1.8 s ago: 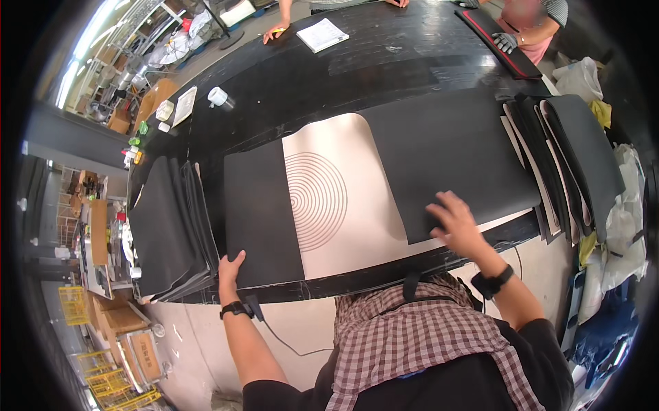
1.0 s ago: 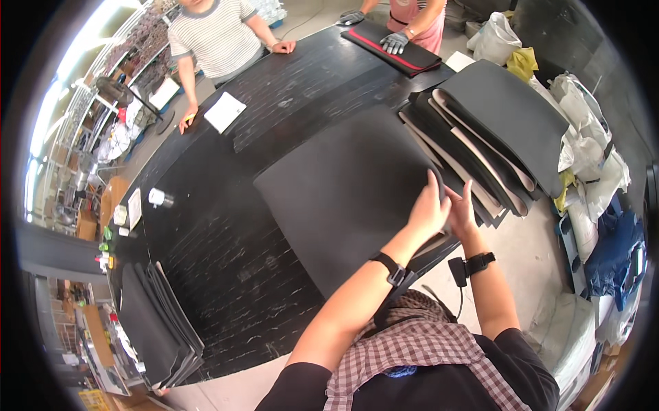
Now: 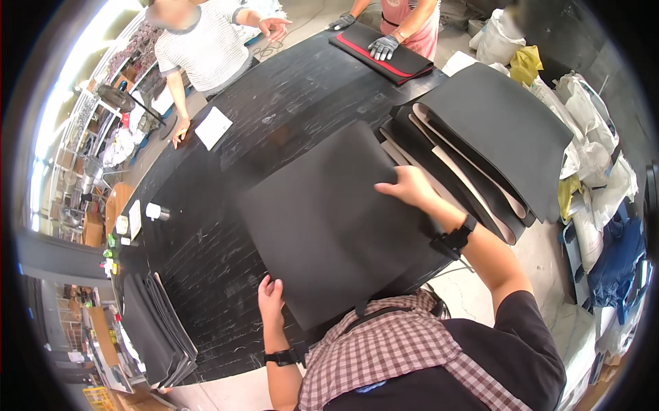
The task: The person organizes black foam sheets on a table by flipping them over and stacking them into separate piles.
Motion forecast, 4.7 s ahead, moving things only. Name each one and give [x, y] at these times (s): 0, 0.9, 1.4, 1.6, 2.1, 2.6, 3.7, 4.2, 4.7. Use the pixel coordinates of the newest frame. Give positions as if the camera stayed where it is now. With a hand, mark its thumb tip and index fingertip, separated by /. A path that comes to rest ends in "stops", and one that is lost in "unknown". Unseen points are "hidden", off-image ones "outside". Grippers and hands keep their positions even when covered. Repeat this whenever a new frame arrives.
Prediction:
black foam mat with pink patterned face: [335, 226] [333, 225] [344, 221] [358, 221] [358, 221] [358, 221] [358, 221] [358, 221] hidden
black foam mat with pink patterned face: [501, 128] [501, 128] [501, 128] [501, 128] [484, 127] [503, 140] [451, 183] [406, 178] [337, 218]
left hand: [279, 278]/[269, 275] [273, 276]/[279, 268] [282, 268]/[259, 246] [303, 213]/[291, 190] [415, 102]/[395, 87] [418, 96]/[406, 102] [368, 173]/[372, 179] [320, 231]/[317, 213] [280, 261]/[257, 251]
right hand: [376, 186]/[394, 181] [391, 182]/[395, 170] [478, 217]/[479, 212] [562, 207]/[562, 205] [518, 166]/[516, 144] [538, 202]/[537, 200] [529, 193]/[519, 201] [545, 168]/[511, 155] [479, 165]/[458, 167]

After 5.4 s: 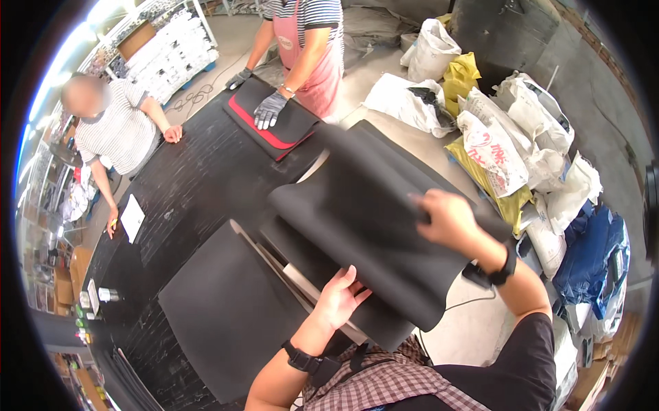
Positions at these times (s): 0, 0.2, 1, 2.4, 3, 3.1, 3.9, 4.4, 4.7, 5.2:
black foam mat with pink patterned face: [381, 226] [385, 235] [437, 241] [384, 269] [227, 327] [220, 322] [220, 322] [220, 322] [220, 322] hidden
black foam mat with pink patterned face: hidden hidden [362, 230] [362, 230] [362, 230] [362, 230] [355, 258] [343, 262] [359, 259] [193, 321]
left hand: [355, 264]/[363, 262] [363, 263]/[367, 258] [403, 260]/[383, 248] [332, 273]/[314, 250] [199, 351]/[175, 344] [197, 347]/[171, 338] [313, 309]/[320, 283] [326, 324]/[330, 313] [345, 319]/[341, 289] [160, 374]/[157, 354]
right hand: [427, 220]/[422, 197] [426, 254]/[408, 220] [509, 212]/[507, 194] [485, 244]/[484, 197] [274, 296]/[278, 266] [295, 299]/[288, 264] [338, 324]/[324, 298] [410, 189]/[425, 191] [401, 196]/[419, 197] [239, 218]/[265, 213]

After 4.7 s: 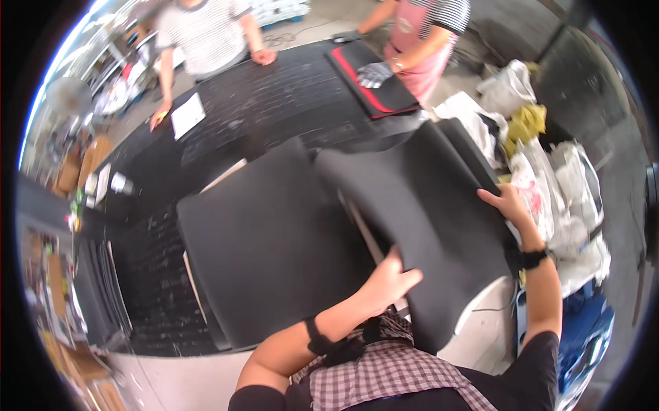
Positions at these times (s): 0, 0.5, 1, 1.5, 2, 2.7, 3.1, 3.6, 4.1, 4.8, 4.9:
black foam mat with pink patterned face: [432, 226] [267, 220] [270, 246] [406, 227] [406, 227] [406, 227] [406, 227] [406, 227] [406, 227] [406, 227] hidden
black foam mat with pink patterned face: [480, 169] [480, 169] [480, 169] [436, 204] [431, 205] [439, 202] [416, 208] [403, 228] [402, 218] [388, 213] [338, 185]
left hand: [416, 272]/[415, 245] [179, 275]/[184, 250] [205, 283]/[193, 269] [425, 289]/[440, 258] [421, 243]/[415, 228] [399, 204]/[397, 208] [376, 244]/[353, 226] [373, 233]/[371, 234] [410, 244]/[398, 225] [326, 268]/[315, 246] [213, 277]/[217, 255]
right hand: [479, 189]/[487, 197] [379, 135]/[380, 148] [405, 210]/[401, 199] [497, 199]/[496, 201] [497, 195]/[489, 201] [504, 177]/[498, 176] [489, 209]/[486, 203] [465, 254]/[464, 243] [484, 206]/[487, 202] [484, 196]/[472, 180] [468, 155]/[456, 146]

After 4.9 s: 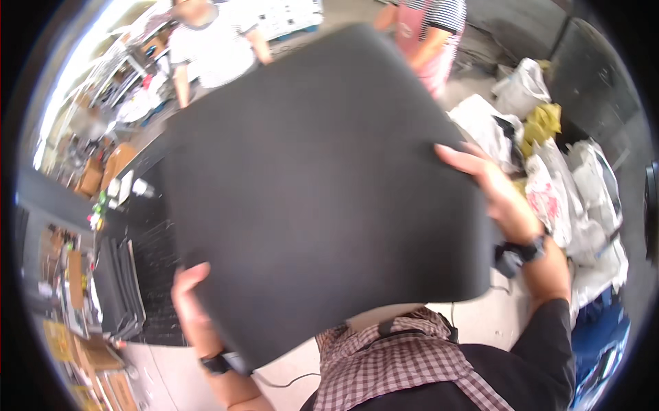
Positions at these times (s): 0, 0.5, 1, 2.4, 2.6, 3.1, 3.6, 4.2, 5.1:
black foam mat with pink patterned face: [324, 190] [250, 248] [230, 250] [230, 250] [230, 250] [230, 250] hidden hidden hidden
black foam mat with pink patterned face: [426, 195] [426, 195] [399, 207] [455, 223] [456, 220] [444, 209] [255, 247] [239, 250] [239, 250]
black foam mat with pink patterned face: hidden hidden hidden [353, 192] [353, 192] [353, 192] [353, 192] [411, 203] [401, 195]
left hand: [202, 270]/[209, 253] [207, 309]/[189, 297] [401, 274]/[400, 254] [396, 232]/[370, 237] [412, 225]/[387, 233] [358, 222]/[322, 196] [192, 297]/[178, 296] [374, 290]/[374, 275] [343, 205]/[329, 189]
right hand: [432, 151]/[433, 144] [356, 218]/[352, 216] [482, 203]/[489, 193] [517, 223]/[515, 217] [516, 221]/[515, 214] [553, 168]/[539, 147] [298, 225]/[304, 205] [485, 236]/[488, 235] [482, 236]/[493, 220]

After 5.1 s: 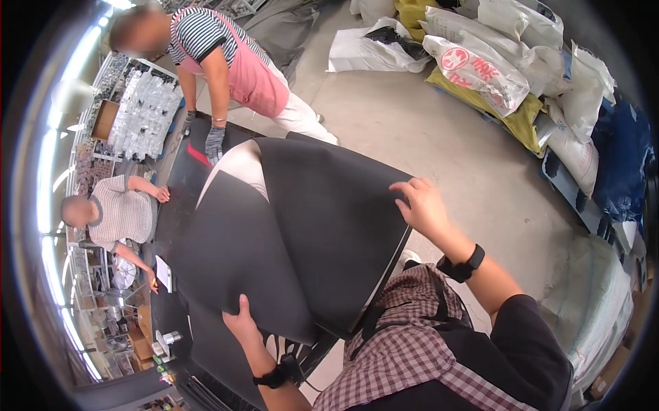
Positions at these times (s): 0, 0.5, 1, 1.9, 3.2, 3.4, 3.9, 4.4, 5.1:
black foam mat with pink patterned face: [288, 236] [302, 238] [304, 248] stops
left hand: [243, 293]/[230, 285] [272, 302]/[254, 293] [399, 298]/[394, 274] outside outside outside outside outside [208, 410]/[204, 406]
right hand: [400, 202]/[401, 175] [322, 248]/[314, 233] [420, 182]/[414, 165] outside [205, 396]/[207, 387] [208, 392]/[213, 385] [212, 401]/[210, 392] [207, 407]/[204, 398] [213, 410]/[204, 406]

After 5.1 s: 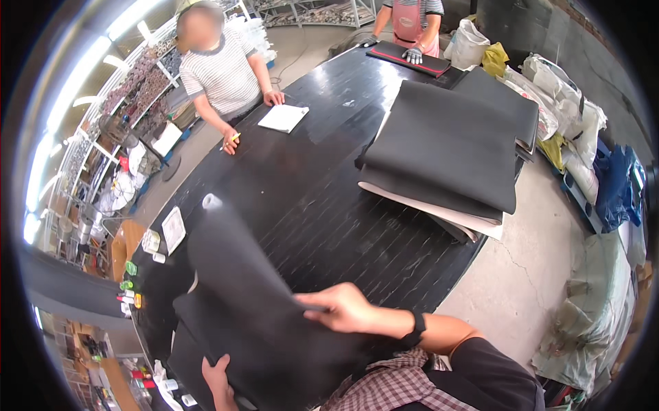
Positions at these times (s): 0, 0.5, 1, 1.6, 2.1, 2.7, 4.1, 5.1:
black foam mat with pink patterned face: [263, 319] [419, 122] [443, 140] [444, 148] [444, 148] [444, 148] [444, 148] hidden
black foam mat with pink patterned face: [207, 362] [207, 362] [231, 354] [255, 339] [243, 327] [245, 305] [227, 368] [407, 174]
black foam mat with pink patterned face: hidden hidden hidden hidden [208, 399] [208, 399] hidden [217, 360]
left hand: [227, 353]/[218, 343] [335, 150]/[312, 136] [304, 354]/[294, 341] outside [257, 385]/[246, 374] outside/[232, 410] [130, 400]/[126, 377] [254, 352]/[231, 329]
right hand: [309, 310]/[294, 292] [499, 141]/[502, 129] [497, 158]/[506, 145] [266, 326]/[275, 310] [245, 343]/[242, 331] [263, 280]/[256, 274] [310, 317]/[301, 307] [360, 304]/[352, 304]

